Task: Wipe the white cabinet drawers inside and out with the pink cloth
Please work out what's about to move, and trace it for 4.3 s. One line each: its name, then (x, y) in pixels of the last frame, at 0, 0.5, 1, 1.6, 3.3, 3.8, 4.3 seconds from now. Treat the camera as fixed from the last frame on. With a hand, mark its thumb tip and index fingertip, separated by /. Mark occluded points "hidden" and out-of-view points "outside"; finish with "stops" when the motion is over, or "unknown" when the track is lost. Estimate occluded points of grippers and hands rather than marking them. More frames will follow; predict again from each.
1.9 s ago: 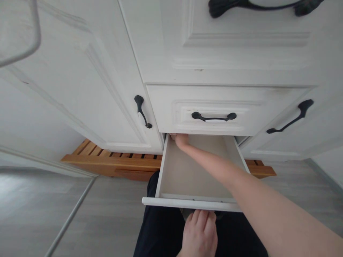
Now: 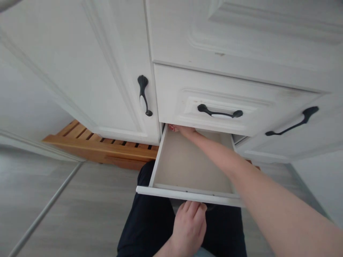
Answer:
pink cloth: (173, 128) (205, 134) (214, 153) (231, 189) (170, 174) (190, 182) hidden
right hand: (171, 120)/(170, 123) (204, 137)/(202, 133) unknown

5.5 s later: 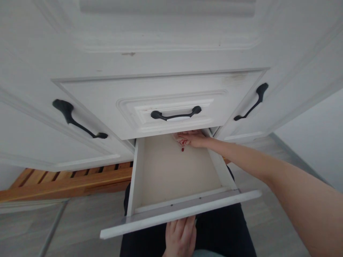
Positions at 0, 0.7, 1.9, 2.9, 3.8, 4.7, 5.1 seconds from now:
pink cloth: hidden (192, 183) (206, 181) hidden (160, 196) (220, 186) (249, 185)

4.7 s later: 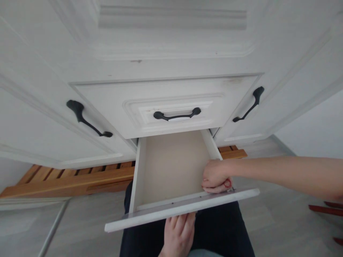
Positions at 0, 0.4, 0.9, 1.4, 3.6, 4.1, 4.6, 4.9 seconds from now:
pink cloth: (219, 186) (246, 183) (94, 242) (178, 210) (204, 140) (131, 141) (154, 158) (170, 153)
white drawer with black handle: (177, 174) (177, 174) (177, 174) (177, 174) (170, 148) (176, 146) stops
right hand: (202, 185)/(216, 188) (218, 171)/(234, 179) (94, 251)/(108, 231) (179, 222)/(180, 206) (199, 142)/(205, 132) (130, 153)/(121, 147) (150, 163)/(143, 162) (170, 158)/(164, 158)

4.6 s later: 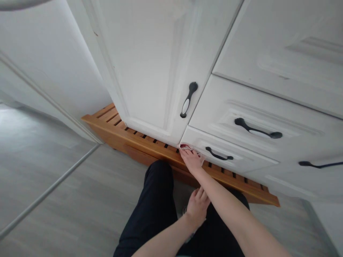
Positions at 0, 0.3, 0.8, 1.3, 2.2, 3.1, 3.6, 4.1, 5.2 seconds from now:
pink cloth: (190, 151) (204, 155) (227, 153) (207, 138) (264, 162) (240, 175) (214, 142) (200, 151) (266, 165)
left hand: (208, 203)/(212, 189) (192, 210)/(197, 202) (192, 214)/(197, 210) (187, 215)/(192, 212) (186, 222)/(191, 216) (191, 227)/(192, 219) (192, 227)/(192, 219) (190, 223)/(189, 217) (186, 224)/(187, 218)
right hand: (185, 153)/(178, 149) (202, 160)/(196, 156) (219, 165)/(213, 159) (210, 144)/(197, 137) (242, 160)/(252, 155) (241, 178)/(247, 169) (206, 148)/(210, 136) (199, 157)/(192, 150) (257, 169)/(261, 160)

